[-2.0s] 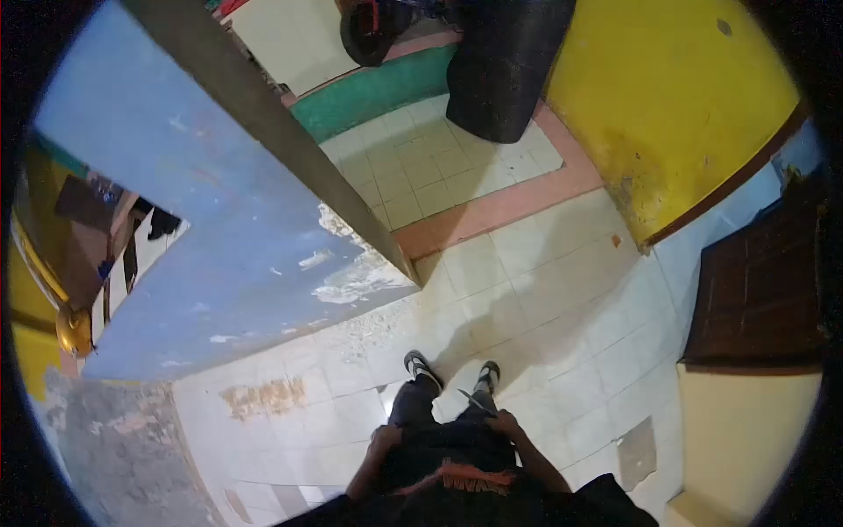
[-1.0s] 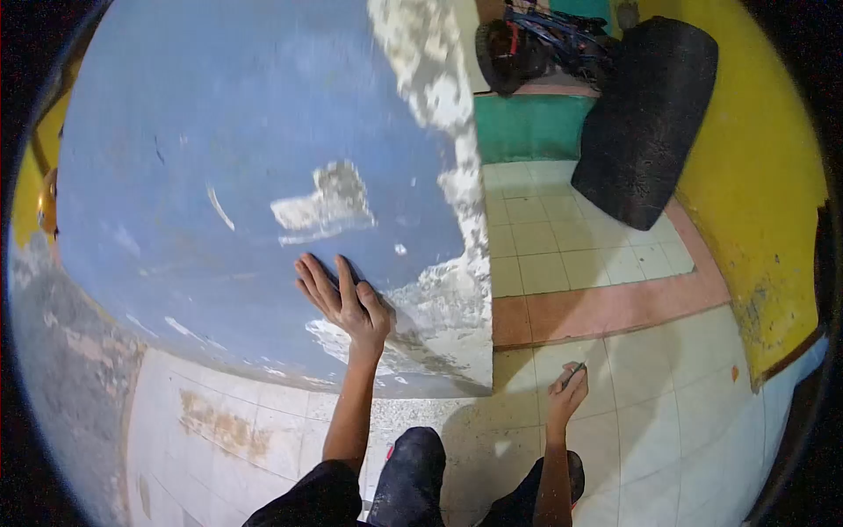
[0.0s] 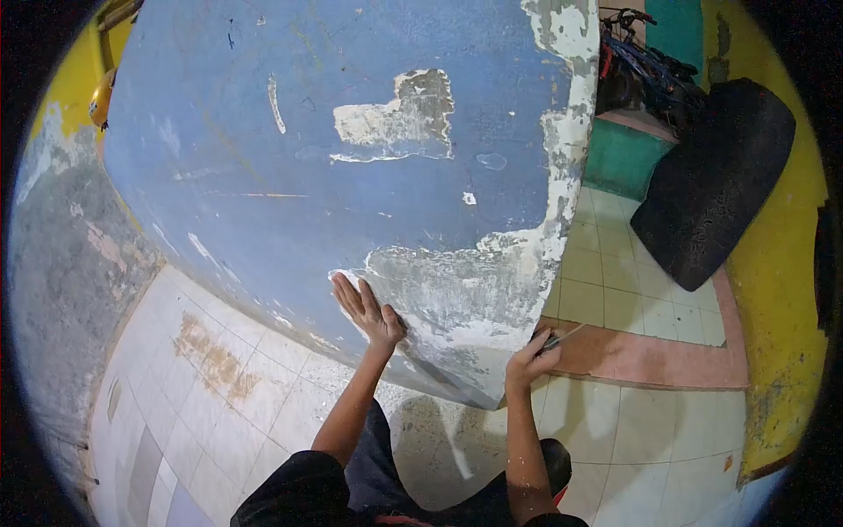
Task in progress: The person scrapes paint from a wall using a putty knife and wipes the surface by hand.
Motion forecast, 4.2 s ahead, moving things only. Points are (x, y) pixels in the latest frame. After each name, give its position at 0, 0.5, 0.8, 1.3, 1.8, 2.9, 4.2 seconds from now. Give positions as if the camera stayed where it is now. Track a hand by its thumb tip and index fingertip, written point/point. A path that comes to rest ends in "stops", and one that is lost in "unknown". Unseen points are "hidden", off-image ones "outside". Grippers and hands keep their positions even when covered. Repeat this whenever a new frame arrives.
metal putty knife with black handle: (555, 341) (549, 339) (564, 333) (584, 324) (585, 325) (522, 379) (368, 321)
right hand: (545, 331)/(537, 339) (544, 327)/(539, 325) (546, 329)/(545, 320) (556, 325)/(553, 311) (555, 326)/(554, 310) (531, 404)/(535, 366) (365, 349)/(378, 341)

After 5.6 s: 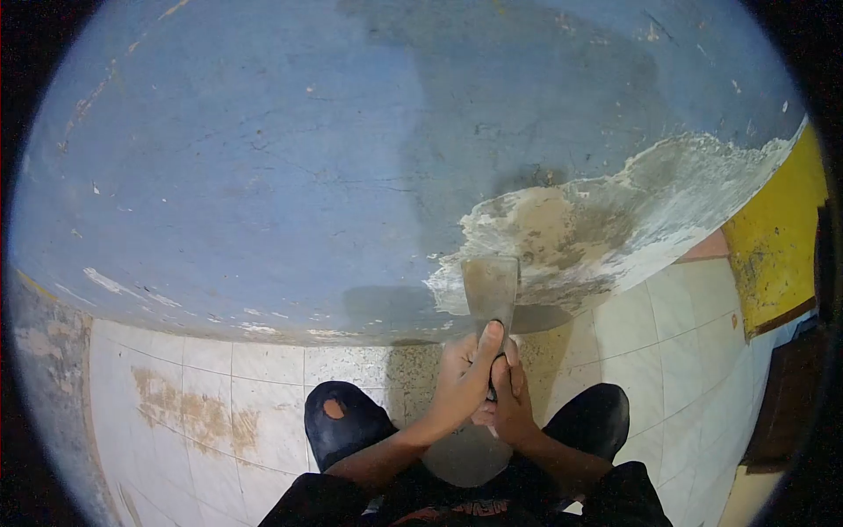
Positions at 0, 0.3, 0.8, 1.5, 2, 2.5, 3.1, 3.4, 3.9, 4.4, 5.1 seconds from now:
metal putty knife with black handle: (493, 314) (480, 292) (477, 284) (471, 304) (459, 303) (480, 324) (482, 323) (449, 299) (471, 321) (480, 315) (478, 315)
left hand: (492, 323)/(506, 360) (480, 308)/(487, 350) (475, 302)/(485, 346) (468, 315)/(485, 358) (458, 315)/(471, 356) (478, 330)/(488, 364) (478, 328)/(491, 364) (450, 308)/(468, 353) (469, 328)/(477, 365) (478, 324)/(491, 360) (475, 324)/(491, 356)
right hand: (493, 360)/(488, 337) (484, 341)/(474, 316) (475, 343)/(469, 319) (468, 354)/(456, 351) (457, 357)/(450, 361) (473, 373)/(470, 365) (478, 366)/(469, 365) (458, 354)/(447, 362) (464, 366)/(457, 372) (479, 359)/(467, 358) (471, 373)/(471, 357)

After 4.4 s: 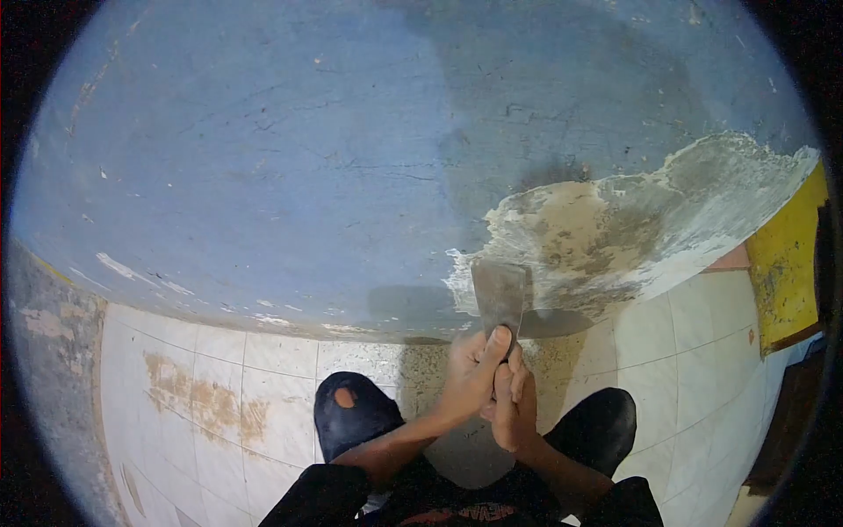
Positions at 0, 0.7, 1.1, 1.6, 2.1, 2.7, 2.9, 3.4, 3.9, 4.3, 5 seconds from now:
metal putty knife with black handle: (501, 319) (499, 318) (476, 310) (493, 327) (489, 313) (457, 304) (489, 312) (480, 327) (494, 339) (490, 333) (438, 295)
left hand: (499, 329)/(509, 367) (496, 328)/(510, 363) (479, 317)/(492, 362) (490, 335)/(502, 364) (487, 322)/(502, 361) (463, 309)/(480, 357) (487, 321)/(499, 358) (478, 333)/(494, 371) (494, 333)/(517, 365) (486, 336)/(503, 370) (444, 303)/(471, 348)
right hand: (497, 364)/(485, 362) (488, 378)/(489, 362) (478, 360)/(478, 335) (489, 390)/(489, 373) (481, 373)/(486, 342) (460, 361)/(459, 338) (487, 365)/(484, 338) (455, 402)/(472, 364) (517, 380)/(496, 374) (492, 393)/(491, 371) (465, 372)/(446, 383)

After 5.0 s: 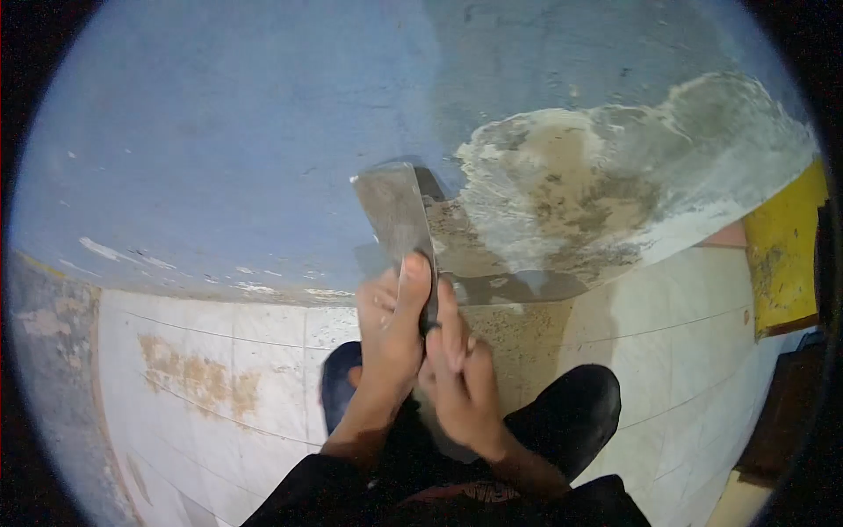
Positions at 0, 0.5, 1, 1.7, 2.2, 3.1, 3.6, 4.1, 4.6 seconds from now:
metal putty knife with black handle: (411, 250) (469, 300) (463, 294) (457, 288) (446, 290) (414, 256) (473, 303) (407, 274) (474, 302)
left hand: (413, 258)/(447, 310) (469, 304)/(490, 335) (455, 295)/(468, 327) (453, 295)/(476, 331) (447, 298)/(455, 335) (409, 258)/(442, 302) (468, 303)/(486, 329) (406, 276)/(439, 312) (471, 300)/(487, 326)
right hand: (443, 337)/(425, 349) (477, 349)/(478, 324) (463, 347)/(467, 327) (471, 343)/(462, 370) (442, 351)/(432, 357) (432, 323)/(426, 324) (480, 355)/(476, 365) (432, 332)/(436, 353) (468, 356)/(474, 344)

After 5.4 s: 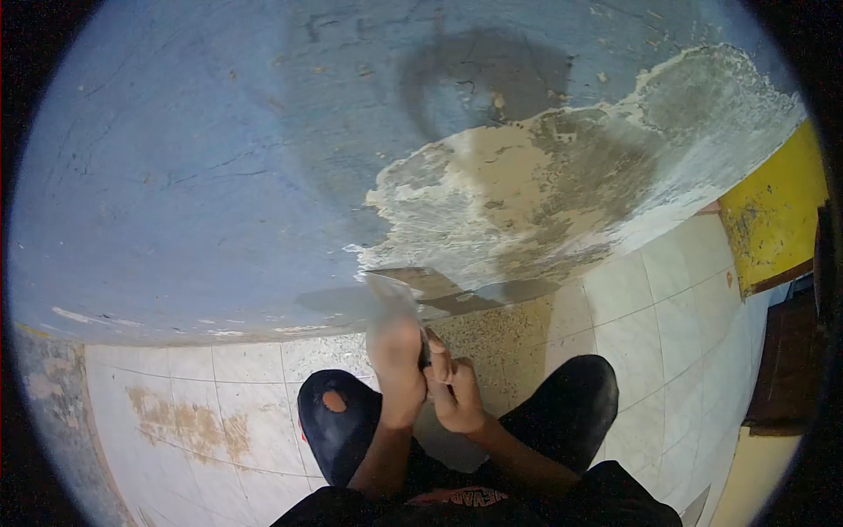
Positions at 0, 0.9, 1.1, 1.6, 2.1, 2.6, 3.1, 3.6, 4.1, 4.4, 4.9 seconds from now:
metal putty knife with black handle: (406, 315) (398, 312) (430, 322) (407, 322) (429, 324) (408, 319) (434, 324) (382, 320) (425, 326) (428, 327) (350, 315)
left hand: (402, 323)/(431, 347) (392, 319)/(411, 346) (425, 326)/(444, 348) (397, 325)/(424, 356) (419, 328)/(446, 353) (401, 326)/(428, 353) (429, 329)/(453, 354) (376, 327)/(403, 354) (414, 328)/(439, 353) (418, 330)/(441, 355) (351, 322)/(387, 346)
right hand: (423, 371)/(426, 379) (408, 369)/(403, 370) (436, 369)/(429, 368) (422, 375)/(417, 380) (447, 378)/(442, 391) (426, 377)/(420, 380) (446, 381)/(449, 383) (405, 377)/(398, 380) (438, 384)/(440, 381) (440, 382)/(439, 383) (389, 367)/(393, 370)

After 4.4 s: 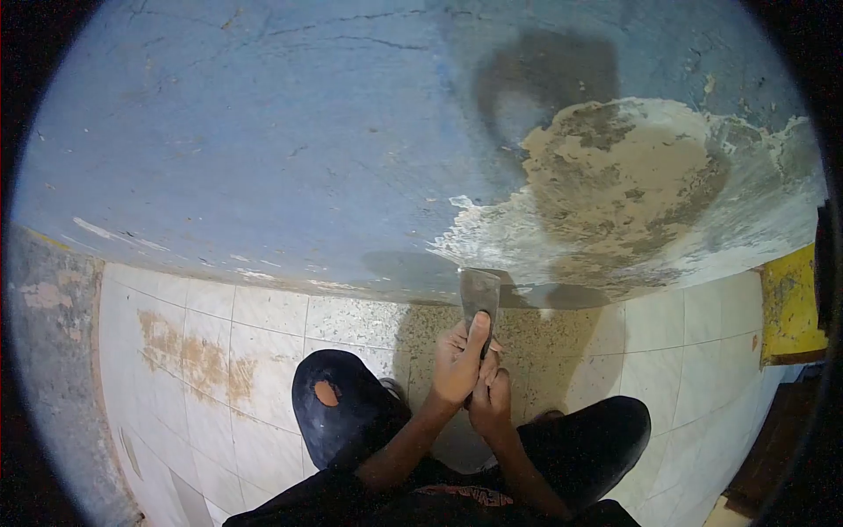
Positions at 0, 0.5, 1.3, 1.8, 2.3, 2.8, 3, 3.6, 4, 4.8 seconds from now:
metal putty knife with black handle: (481, 314) (409, 282) (482, 312) (422, 281) (628, 360) (620, 314) (629, 335) (604, 316) (617, 304) (507, 307)
left hand: (477, 314)/(493, 346) (414, 290)/(446, 325) (483, 306)/(505, 329) (423, 277)/(458, 306) (553, 422)/(544, 395) (569, 431)/(569, 413) (564, 415)/(561, 400) (580, 332)/(560, 331) (607, 341)/(576, 318) (505, 315)/(525, 337)
right hand: (475, 374)/(473, 374) (436, 349)/(438, 352) (471, 378)/(483, 352) (446, 337)/(435, 341) (592, 335)/(567, 348) (603, 298)/(576, 307) (631, 325)/(598, 313) (587, 282)/(563, 272) (573, 273)/(558, 270) (507, 355)/(498, 365)

